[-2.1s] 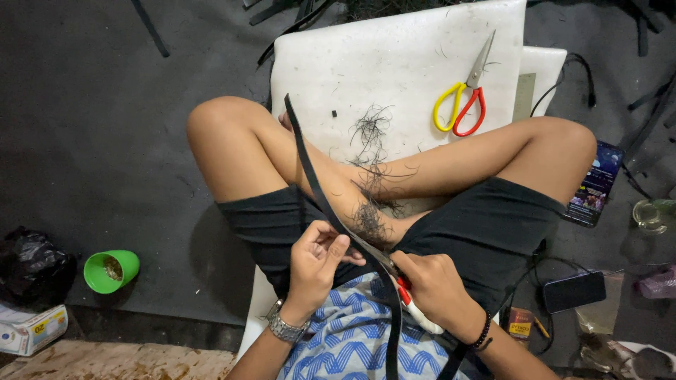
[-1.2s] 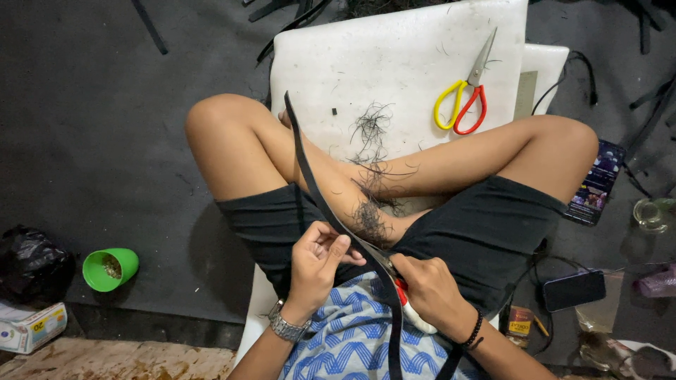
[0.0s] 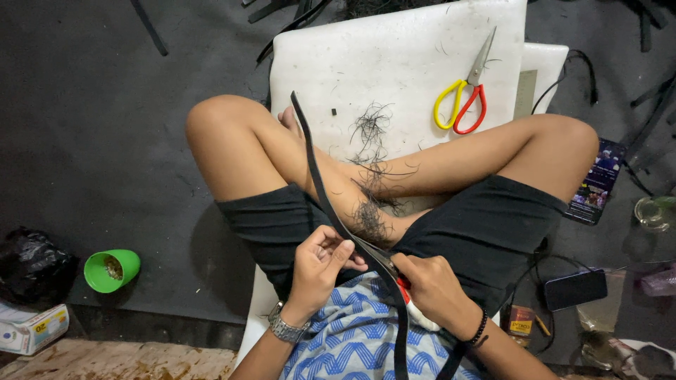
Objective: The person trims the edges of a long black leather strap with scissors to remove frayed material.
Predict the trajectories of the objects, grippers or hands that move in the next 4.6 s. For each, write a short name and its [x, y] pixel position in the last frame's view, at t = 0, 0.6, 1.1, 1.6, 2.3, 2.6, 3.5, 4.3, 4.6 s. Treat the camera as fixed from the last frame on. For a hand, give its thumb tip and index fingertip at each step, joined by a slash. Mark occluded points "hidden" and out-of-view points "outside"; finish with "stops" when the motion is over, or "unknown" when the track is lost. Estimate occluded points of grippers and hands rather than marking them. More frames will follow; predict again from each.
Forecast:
long black leather strap: [346, 235] [350, 238] [350, 238] [351, 238] [352, 239] [355, 239] [371, 212] [397, 247] [375, 251]
scissors with red and white handles: [401, 285] [400, 283] [399, 282] [401, 284] [397, 283] [424, 276] [457, 366] [448, 299] [431, 310]
left hand: [350, 246]/[348, 245] [356, 249]/[352, 250] [355, 249]/[353, 250] [355, 249]/[353, 250] [359, 252]/[358, 254] [348, 239]/[348, 237] [340, 191]/[336, 192] [390, 263]/[391, 253] [359, 231]/[360, 249]
right hand: [397, 275]/[397, 270] [396, 273]/[401, 272] [392, 277]/[397, 271] [390, 278]/[400, 276] [387, 275]/[396, 272] [399, 270]/[409, 279] [436, 359]/[420, 352] [421, 297]/[422, 291] [412, 313]/[407, 301]

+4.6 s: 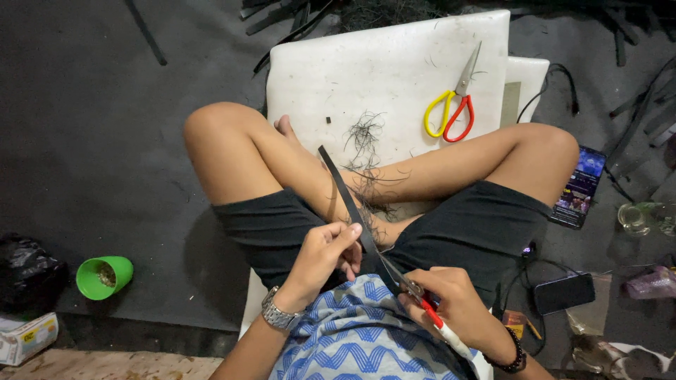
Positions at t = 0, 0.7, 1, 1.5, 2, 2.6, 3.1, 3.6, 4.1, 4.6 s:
long black leather strap: [371, 248] [352, 235] [349, 234] [349, 234] [352, 236] [347, 236] [346, 234] [347, 236] [356, 243] [352, 248]
scissors with red and white handles: [426, 304] [416, 290] [406, 289] [406, 289] [404, 290] [404, 286] [402, 285] [402, 286] [402, 285] [402, 296]
left hand: [354, 228]/[356, 246] [339, 230]/[333, 231] [346, 239]/[339, 242] [346, 238]/[341, 242] [346, 238]/[340, 243] [349, 242]/[344, 245] [354, 246]/[349, 248] [354, 249]/[349, 251] [363, 252]/[361, 255] [315, 208]/[315, 194]
right hand: [407, 308]/[402, 296] [395, 288]/[403, 276] [392, 280]/[400, 274] [393, 279]/[402, 279] [389, 278]/[396, 276] [388, 277]/[400, 278] [391, 280]/[399, 275] [388, 276]/[399, 280] [392, 277]/[396, 283] [385, 298]/[386, 298]

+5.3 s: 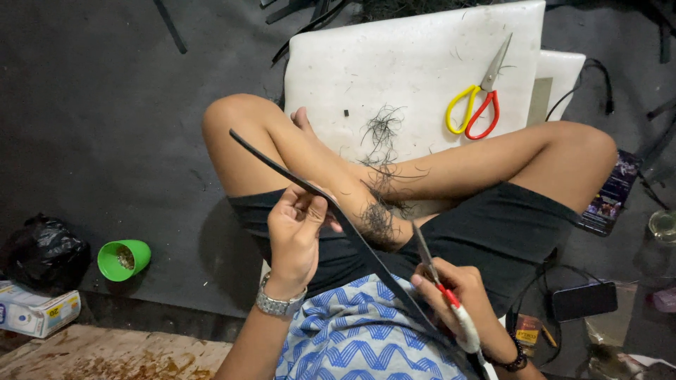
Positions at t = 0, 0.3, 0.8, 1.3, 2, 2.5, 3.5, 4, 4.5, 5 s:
long black leather strap: [369, 255] [379, 253] [380, 258] [386, 262] [386, 265] [391, 270] [393, 271] [394, 274] [404, 282] [404, 284]
scissors with red and white handles: [444, 289] [418, 288] [418, 287] [425, 290] [427, 290] [426, 287] [424, 285] [424, 284] stops
left hand: [322, 201]/[322, 189] [349, 223]/[336, 205] [359, 239]/[347, 217] [362, 242]/[349, 225] [359, 243]/[345, 225] [368, 251]/[355, 229] [373, 257]/[365, 221] [374, 257]/[363, 221] [383, 262]/[376, 225] [383, 261]/[375, 224]
right hand: [413, 281]/[415, 287] [401, 283]/[401, 265] [402, 277]/[411, 276] [410, 281]/[420, 276] [411, 283]/[418, 271] [409, 282]/[416, 265] [413, 277]/[421, 270] [411, 275]/[421, 269] [405, 276]/[417, 267] [407, 273]/[414, 267]

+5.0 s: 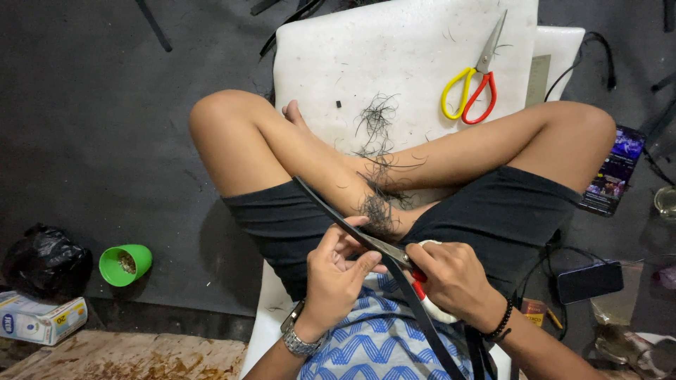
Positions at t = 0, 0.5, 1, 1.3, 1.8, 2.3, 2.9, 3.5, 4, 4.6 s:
long black leather strap: [400, 279] [399, 283] [398, 287] [398, 287] [399, 287] [399, 288] [402, 292] stops
left hand: [378, 256]/[369, 219] [358, 245]/[349, 236] [357, 246]/[348, 237] [357, 244]/[348, 236] [356, 243]/[347, 236] [346, 235]/[341, 229] [353, 242]/[350, 233] [349, 240]/[345, 234] [353, 240]/[352, 236] [353, 241]/[352, 238]
right hand: [404, 267]/[411, 260] [398, 268]/[403, 256] [392, 270]/[404, 263] [392, 270]/[406, 264] [395, 268]/[406, 264] [391, 269]/[401, 254] [395, 269]/[406, 261] [394, 267]/[404, 259] [399, 267]/[398, 253] [396, 267]/[405, 261]

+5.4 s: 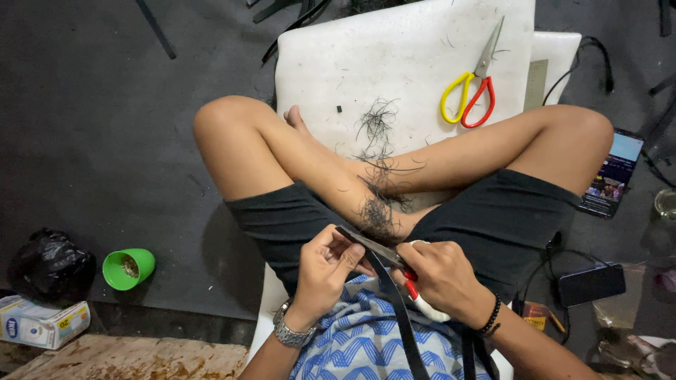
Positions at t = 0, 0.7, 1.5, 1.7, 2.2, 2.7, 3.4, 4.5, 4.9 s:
long black leather strap: [397, 301] [393, 303] [388, 305] [386, 303] [347, 292] [336, 303] [333, 255] [341, 191] [336, 136]
scissors with red and white handles: [408, 274] [407, 274] [407, 273] [408, 267] [509, 223] [490, 219] stops
left hand: [361, 250]/[358, 249] [368, 255]/[366, 254] [371, 259]/[368, 258] [367, 254]/[365, 255] [299, 175]/[299, 161] [298, 183]/[315, 164] [270, 161]/[294, 133] [253, 98]/[256, 93] outside
right hand: [397, 271]/[405, 260] [394, 269]/[402, 259] [396, 269]/[406, 262] [400, 265]/[406, 252] [497, 228]/[538, 186] [483, 240]/[502, 206] [361, 298]/[362, 306] [411, 279]/[408, 255] [429, 278]/[428, 250]

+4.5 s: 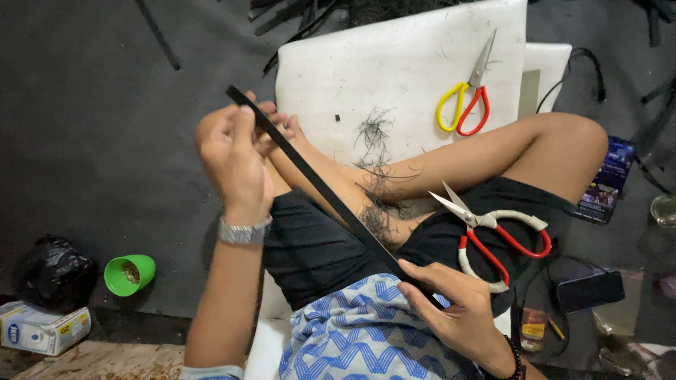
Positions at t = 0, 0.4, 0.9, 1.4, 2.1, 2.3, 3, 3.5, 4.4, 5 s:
long black leather strap: [333, 201] [329, 145] [351, 94] [373, 27] [310, 114] [315, 91] [292, 156] [290, 153] [294, 161] [311, 157]
scissors with red and white handles: [482, 226] [482, 226] [482, 226] [482, 226] [482, 226] [482, 226] [486, 225] [462, 270] [419, 283] [423, 288]
left hand: [244, 108]/[248, 102] [224, 2]/[236, 6] outside [325, 4]/[336, 12] [271, 60]/[278, 57] [327, 123]/[320, 104] [352, 221]/[346, 179] [356, 238]/[339, 179] [366, 249]/[346, 200] [377, 262]/[362, 208]
right hand: [403, 290]/[400, 265] [421, 288]/[420, 260] [443, 275]/[447, 246] [412, 151]/[414, 129] [405, 262]/[396, 236] [414, 255]/[409, 224] [484, 256]/[508, 215] [442, 283]/[446, 251] [393, 288]/[402, 258] [396, 289]/[406, 269]

